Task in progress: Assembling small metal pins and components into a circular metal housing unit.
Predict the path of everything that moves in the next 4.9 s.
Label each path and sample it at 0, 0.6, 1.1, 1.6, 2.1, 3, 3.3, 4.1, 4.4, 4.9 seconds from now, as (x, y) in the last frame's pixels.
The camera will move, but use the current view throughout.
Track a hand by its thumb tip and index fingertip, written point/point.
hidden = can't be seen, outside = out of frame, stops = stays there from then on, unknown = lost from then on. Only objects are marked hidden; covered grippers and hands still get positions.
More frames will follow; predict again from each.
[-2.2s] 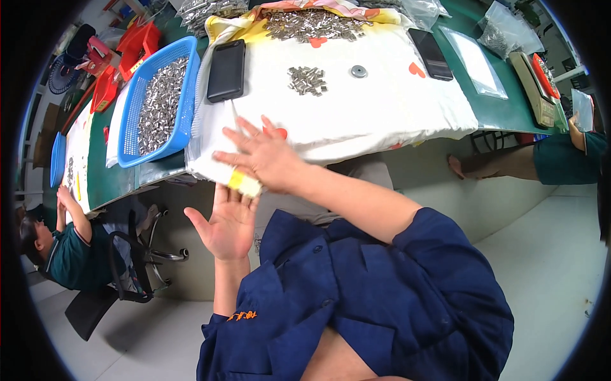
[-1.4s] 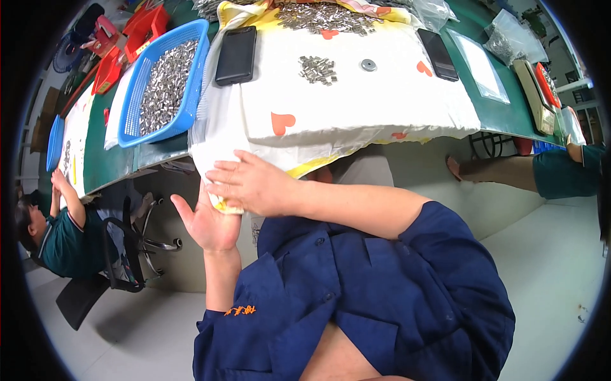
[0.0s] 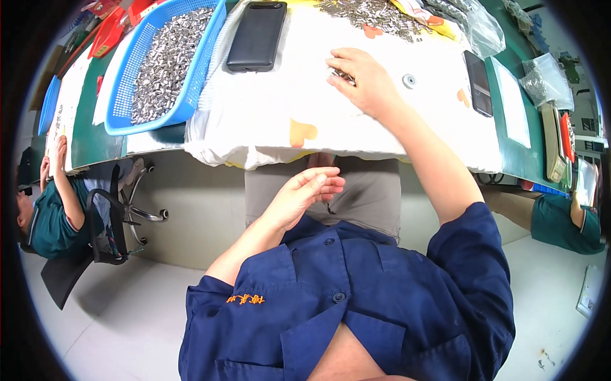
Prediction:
handful of small metal pins: (344, 75) (360, 98) (357, 99) (353, 96) (348, 93) (362, 163) (360, 164) (356, 166) (362, 165) (350, 168)
left hand: (321, 175)/(335, 170) (340, 156)/(353, 161) (350, 150)/(367, 156) (365, 139)/(391, 146) (368, 141)/(389, 148) (359, 139)/(381, 147) (358, 139)/(381, 147) (358, 140)/(377, 150) (360, 136)/(381, 145) (351, 135)/(370, 144)
right hand: (332, 79)/(330, 62) (375, 96)/(372, 80) (369, 119)/(369, 106) (374, 128)/(375, 121) (373, 168)/(371, 157) (362, 116)/(361, 104) (362, 119)/(360, 110) (365, 180)/(362, 169) (348, 94)/(345, 80) (343, 134)/(337, 120)

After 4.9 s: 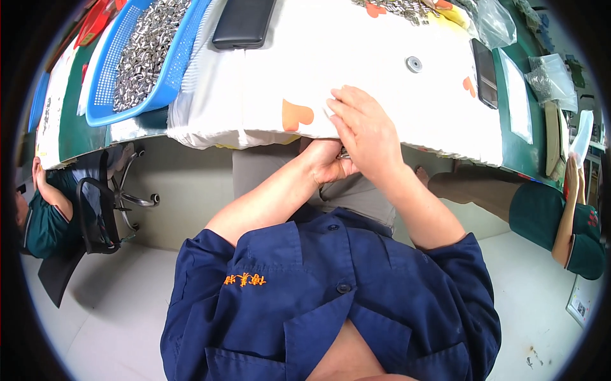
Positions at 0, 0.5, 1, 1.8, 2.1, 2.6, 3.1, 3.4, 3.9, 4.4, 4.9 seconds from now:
white cloth with heart print: (344, 71) (344, 71) (344, 71) (312, 92) (329, 73) (336, 73) (323, 62) stops
handful of small metal pins: (345, 153) (349, 144) (261, 198) (235, 205) (236, 206) (212, 202) (213, 196) (204, 193) (112, 71) (162, 23) hidden
left hand: (347, 117)/(367, 128) (345, 121)/(364, 127) (252, 177)/(263, 180) (222, 190)/(230, 189) (225, 191)/(233, 189) (198, 189)/(202, 185) (199, 182)/(204, 178) (189, 177)/(194, 176) (98, 54)/(107, 46) (171, 11)/(172, 11) (63, 101)/(44, 107)
right hand: (339, 117)/(333, 102) (345, 184)/(339, 170) (306, 167)/(300, 162) (287, 188)/(256, 171) (235, 163)/(227, 158) (258, 187)/(252, 196) (296, 198)/(288, 197) (278, 156)/(258, 142) (306, 21)/(294, 12) (306, 30)/(296, 24) (309, 28)/(300, 23)

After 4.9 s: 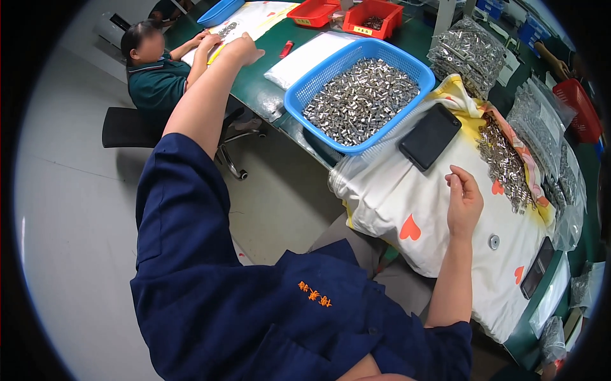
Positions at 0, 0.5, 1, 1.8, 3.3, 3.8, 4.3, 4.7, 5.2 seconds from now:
white cloth with heart print: (444, 205) (444, 205) (444, 205) (456, 220) (450, 210) (449, 213) (456, 213) (454, 213) (452, 209)
large pile of metal pins: (504, 164) (504, 164) (504, 164) (504, 164) (504, 164) (503, 169) (511, 170) (506, 173) (509, 181)
left hand: (260, 51)/(241, 34) (367, 93)/(366, 73) (397, 161)/(419, 144) (341, 190)/(357, 189) (488, 117)/(500, 103) (489, 99)/(487, 102) (495, 89)/(492, 95) (498, 88)/(496, 92) (505, 119)/(513, 107)
right hand: (453, 177)/(451, 169) (460, 177)/(458, 168) (461, 227)/(467, 210) (471, 313)/(473, 309) (532, 201)/(541, 183) (547, 190)/(547, 183) (566, 191)/(563, 191) (567, 186)/(563, 184) (541, 212)/(545, 203)

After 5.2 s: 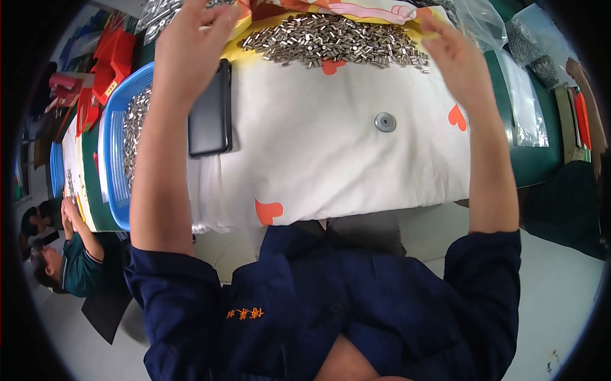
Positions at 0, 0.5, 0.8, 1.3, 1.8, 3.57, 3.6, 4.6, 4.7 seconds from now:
white cloth with heart print: (329, 124) (329, 124) (329, 124) (323, 157) (323, 126) stops
round metal housing: (385, 122) (389, 126) (398, 135) (398, 131) (405, 113) (310, 178) (308, 176) (315, 102) (315, 102)
left hand: (240, 9)/outside (279, 217)/(283, 196) (248, 240)/(245, 223) (226, 235)/(230, 224) (233, 252)/(231, 241) (286, 163)/(320, 147) (288, 165)/(319, 150) (314, 110)/(320, 89) (314, 110)/(319, 89)
right hand: (428, 39)/(425, 25) (395, 131)/(390, 113) (398, 140)/(396, 120) (399, 136)/(398, 113) (406, 119)/(404, 100) (314, 182)/(297, 162) (315, 181)/(298, 159) (346, 60)/(341, 55) (345, 67)/(340, 61)

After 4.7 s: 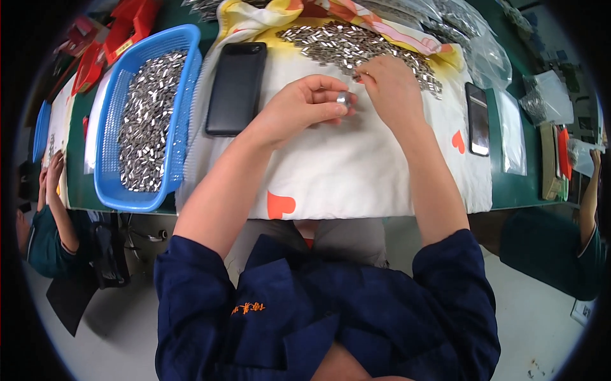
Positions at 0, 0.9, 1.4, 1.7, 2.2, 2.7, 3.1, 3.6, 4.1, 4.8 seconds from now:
round metal housing: (344, 100) (362, 98) (346, 98) (344, 91) (339, 94) (340, 98) (340, 95) (338, 92) stops
small metal pin: hidden hidden hidden hidden hidden hidden hidden (348, 89) (349, 96) (358, 80)
left hand: (340, 107)/(346, 89) (359, 112)/(363, 92) (345, 107)/(350, 88) (342, 100)/(344, 81) (337, 101)/(338, 83) (340, 105)/(342, 88) (339, 100)/(340, 84) stops
right hand: (368, 75)/(364, 69) (381, 84)/(378, 80) (376, 87)/(371, 81) (359, 98)/(355, 94) (353, 99)/(354, 93) (353, 100)/(351, 92) (363, 75)/(361, 68) (360, 91)/(355, 84) (356, 97)/(355, 92) (363, 84)/(363, 82)

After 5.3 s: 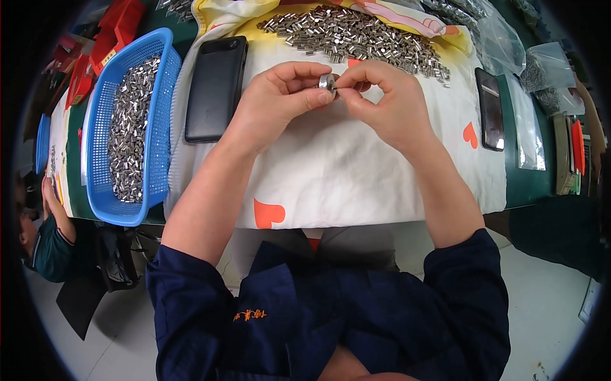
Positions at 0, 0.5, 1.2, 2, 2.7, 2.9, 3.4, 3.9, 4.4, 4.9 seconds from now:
round metal housing: (327, 84) (324, 84) (311, 83) (327, 113) (328, 109) (327, 103) (318, 80) (319, 86) (416, 136) (437, 138)
small metal pin: (335, 88) (336, 86) (317, 83) (306, 171) stops
small metal pin: hidden hidden hidden (352, 56) (331, 106) (329, 100) (323, 82) (327, 90) hidden hidden
left hand: (326, 95)/(328, 72) (321, 92)/(325, 70) (304, 83)/(311, 69) (323, 128)/(329, 100) (318, 116)/(328, 93) (318, 113)/(329, 86) (309, 80)/(318, 72) (317, 95)/(323, 79) (423, 138)/(425, 124) (442, 148)/(458, 141)
right hand: (348, 94)/(345, 86) (351, 88)/(345, 79) (348, 95)/(333, 85) (366, 69)/(360, 59) (337, 104)/(327, 89) (334, 102)/(325, 84) (333, 87)/(326, 76) (343, 90)/(335, 81) (443, 118)/(419, 104) (456, 125)/(438, 107)

